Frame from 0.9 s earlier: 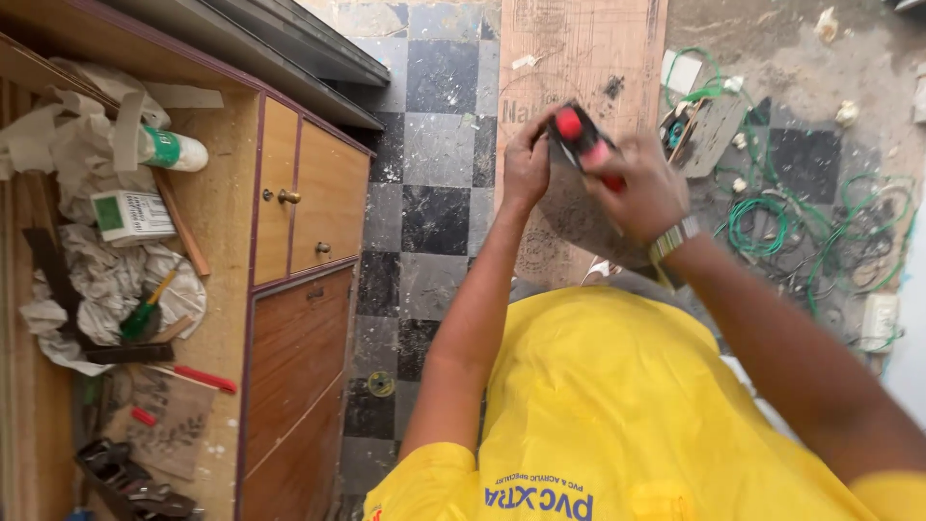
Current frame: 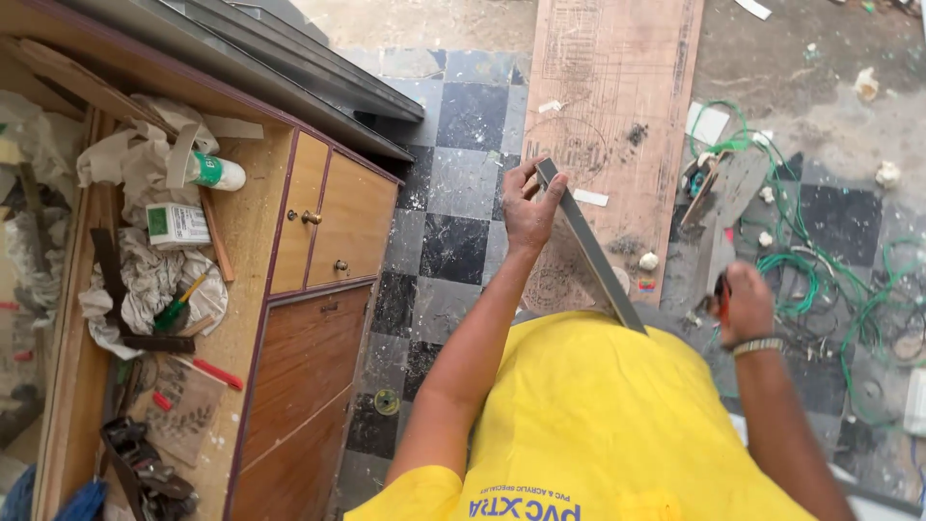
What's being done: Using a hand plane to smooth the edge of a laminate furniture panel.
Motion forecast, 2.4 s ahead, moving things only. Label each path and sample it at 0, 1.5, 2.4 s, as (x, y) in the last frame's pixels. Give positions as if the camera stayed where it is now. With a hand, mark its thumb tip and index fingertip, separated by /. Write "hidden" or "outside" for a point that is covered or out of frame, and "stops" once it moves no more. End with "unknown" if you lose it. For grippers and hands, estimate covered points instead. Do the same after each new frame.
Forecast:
small black hand plane with red knob: (719, 298) (600, 175) (298, 218)
dark glossy laminate panel: (590, 249) (544, 222) (590, 237)
left hand: (563, 176)/(543, 156) (603, 197)/(550, 161) (304, 225)/(294, 225)
right hand: (733, 263)/(724, 265) (615, 214)/(616, 204) (607, 208)/(620, 181)

